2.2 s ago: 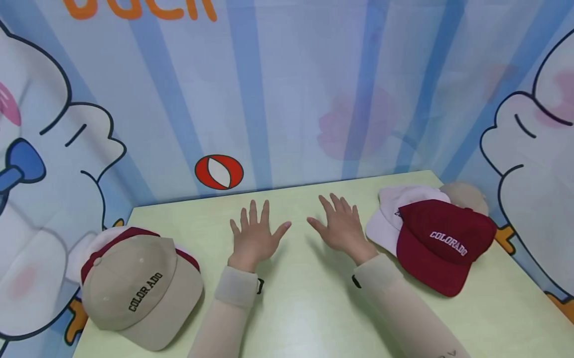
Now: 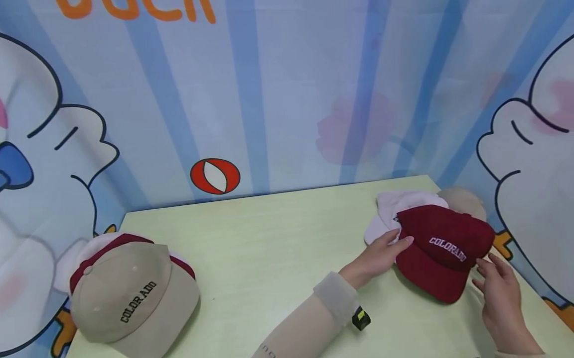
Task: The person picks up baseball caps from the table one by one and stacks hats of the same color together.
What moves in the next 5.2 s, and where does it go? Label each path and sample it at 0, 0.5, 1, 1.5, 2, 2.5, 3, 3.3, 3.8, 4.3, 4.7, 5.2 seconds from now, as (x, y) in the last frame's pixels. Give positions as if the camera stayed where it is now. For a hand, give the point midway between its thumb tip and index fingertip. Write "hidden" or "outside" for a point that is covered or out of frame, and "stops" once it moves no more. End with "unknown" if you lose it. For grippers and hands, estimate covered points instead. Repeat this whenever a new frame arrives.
dark red Colorado cap: (443, 249) (444, 249) (449, 248) (419, 239) (355, 233) (298, 234) (254, 235) (240, 237) (233, 236) stops
left hand: (396, 228) (403, 228) (406, 228) (373, 224) (321, 222) (271, 226) (233, 233) (225, 235) (224, 236) (227, 226) (244, 218) (301, 221)
right hand: (472, 246) (467, 246) (470, 241) (442, 232) (380, 222) (322, 219) (278, 220) (265, 222) (258, 225) (262, 227) (280, 226) (326, 218)

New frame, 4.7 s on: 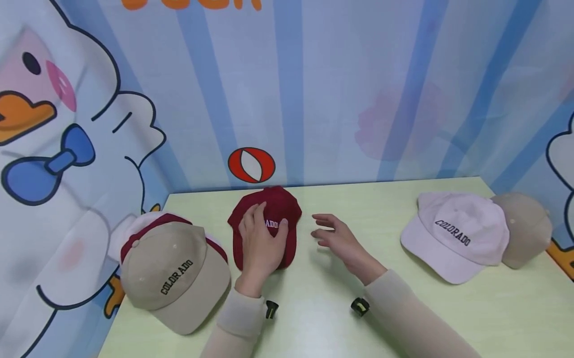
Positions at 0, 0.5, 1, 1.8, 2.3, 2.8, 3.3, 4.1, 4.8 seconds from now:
pale pink Colorado cap: (457, 234) (457, 234) (457, 234) (456, 233) (458, 236) (452, 233) (430, 233) (386, 240) (354, 244)
left hand: (276, 209) (334, 216) (373, 227) (403, 235) (402, 236) (392, 235) (379, 244) (340, 212) (330, 198)
right hand: (311, 220) (360, 216) (433, 208) (481, 219) (479, 222) (465, 211) (445, 201) (398, 196) (361, 201)

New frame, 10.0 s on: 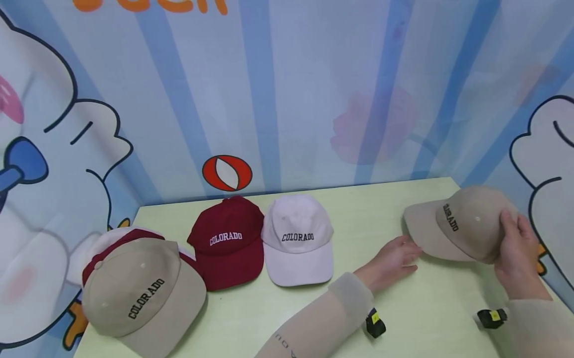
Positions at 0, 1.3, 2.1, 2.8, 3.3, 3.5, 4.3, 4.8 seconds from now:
beige Colorado cap: (460, 225) (412, 245) (393, 255) (376, 241) stops
left hand: (403, 238) (366, 202) (359, 204) (350, 197) (347, 195) (343, 195) (274, 216) (225, 241)
right hand: (484, 204) (431, 208) (400, 207) (385, 195) (380, 193) (384, 190) (348, 207) (276, 246)

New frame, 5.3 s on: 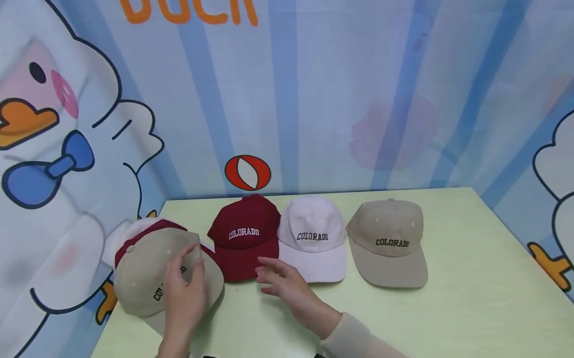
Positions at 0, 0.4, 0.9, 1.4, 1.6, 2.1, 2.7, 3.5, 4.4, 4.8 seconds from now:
beige Colorado cap: (157, 272) (157, 272) (170, 278) (169, 280) (172, 283) (172, 281) (196, 264) (283, 253) (362, 270) (389, 262)
left hand: (204, 243) (174, 244) (140, 256) (130, 260) (126, 262) (135, 252) (164, 229) (261, 209) (350, 216) (362, 212)
right hand: (261, 259) (246, 268) (231, 281) (222, 282) (224, 283) (226, 282) (254, 272) (315, 220) (381, 216) (410, 213)

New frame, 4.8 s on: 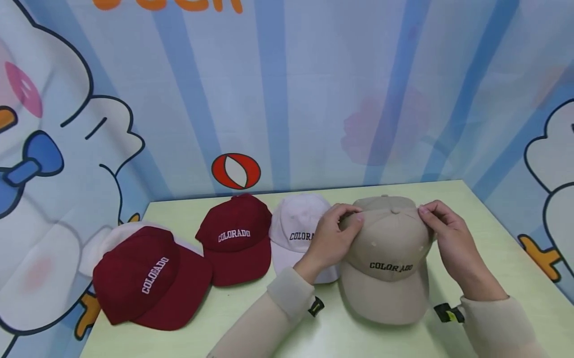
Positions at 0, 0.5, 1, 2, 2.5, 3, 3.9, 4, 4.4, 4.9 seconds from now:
beige Colorado cap: (387, 264) (393, 248) (391, 247) stops
left hand: (357, 211) (361, 206) (361, 215) (358, 224) (283, 231) (230, 242) (121, 267) (117, 269) stops
right hand: (406, 210) (405, 202) (398, 197) (396, 195) (344, 216) (285, 247) (217, 282) (213, 285) stops

